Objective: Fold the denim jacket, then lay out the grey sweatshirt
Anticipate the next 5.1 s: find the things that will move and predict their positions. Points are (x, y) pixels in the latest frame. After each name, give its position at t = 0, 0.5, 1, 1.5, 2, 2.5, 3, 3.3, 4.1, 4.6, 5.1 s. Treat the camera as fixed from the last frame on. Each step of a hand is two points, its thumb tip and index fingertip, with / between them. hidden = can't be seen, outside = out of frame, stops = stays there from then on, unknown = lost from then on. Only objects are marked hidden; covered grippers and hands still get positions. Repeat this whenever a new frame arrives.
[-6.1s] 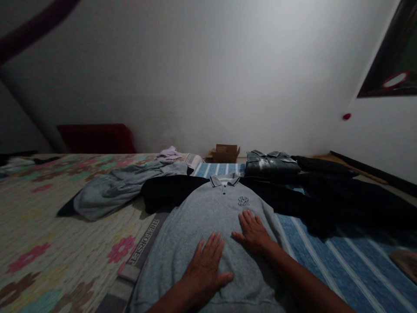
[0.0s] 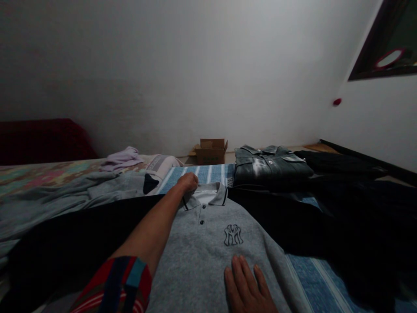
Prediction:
grey collared sweatshirt with black sleeves: (201, 261) (201, 261) (201, 263) (199, 265) (198, 264) (197, 263) (196, 264) (195, 261) (193, 257) (192, 270) (192, 270)
left hand: (200, 183)/(198, 181) (200, 184)/(198, 181) (200, 184)/(197, 183) (176, 194)/(179, 193) (177, 193)/(178, 194) (178, 186)/(182, 184) (217, 197)/(217, 198) (214, 202)/(215, 201) (213, 199)/(220, 189) (245, 235)/(244, 221) (258, 244)/(251, 226)

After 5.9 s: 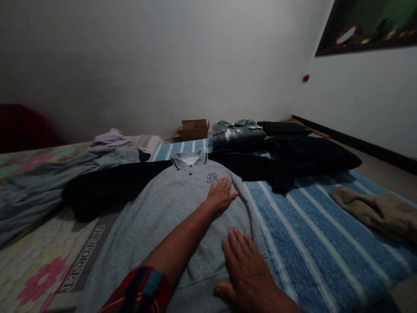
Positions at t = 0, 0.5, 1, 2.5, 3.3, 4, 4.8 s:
left hand: (238, 192)/(232, 181) (242, 221)/(244, 206) (244, 251)/(247, 227) (244, 244)/(248, 224) (245, 248)/(249, 225) (249, 249)/(252, 226) (252, 251)/(252, 228)
right hand: (212, 292)/(222, 243) (252, 259)/(252, 242) (259, 248)/(263, 248) (266, 242)/(262, 245) (269, 245)/(265, 249) (262, 255)/(253, 252) (255, 275)/(248, 266)

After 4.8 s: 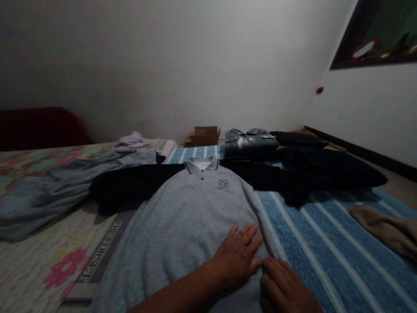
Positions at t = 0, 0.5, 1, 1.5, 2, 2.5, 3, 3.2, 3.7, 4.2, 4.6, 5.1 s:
right hand: (268, 290)/(260, 280) (267, 297)/(255, 291) (268, 298)/(257, 292) (275, 290)/(260, 287) (273, 292)/(261, 289) (275, 299)/(259, 285) (274, 290)/(258, 283) (277, 287)/(261, 285) (277, 292)/(263, 286) (282, 295)/(267, 283) (287, 295)/(268, 283) (282, 300)/(264, 288)

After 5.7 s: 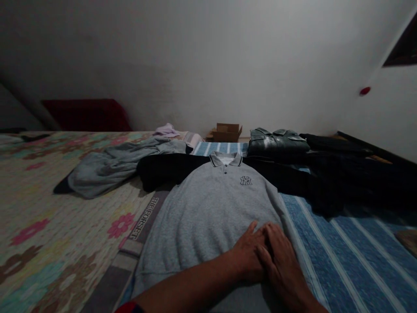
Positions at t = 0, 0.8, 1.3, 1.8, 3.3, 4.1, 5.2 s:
left hand: (281, 270)/(290, 239) (249, 250)/(247, 226) (205, 231)/(205, 217) (162, 236)/(157, 225) (171, 181)/(171, 187) (171, 191)/(169, 197) (156, 249)/(150, 247)
right hand: (259, 249)/(265, 225) (249, 248)/(252, 226) (249, 249)/(255, 225) (249, 250)/(254, 224) (245, 247)/(252, 226) (243, 245)/(250, 223) (248, 244)/(256, 222)

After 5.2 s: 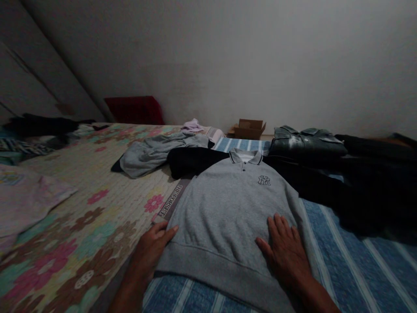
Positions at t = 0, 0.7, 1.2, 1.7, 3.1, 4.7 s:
right hand: (259, 240)/(269, 221) (258, 242)/(268, 222) (252, 184)/(251, 187) (248, 165)/(245, 166) (239, 155)/(244, 155) unknown

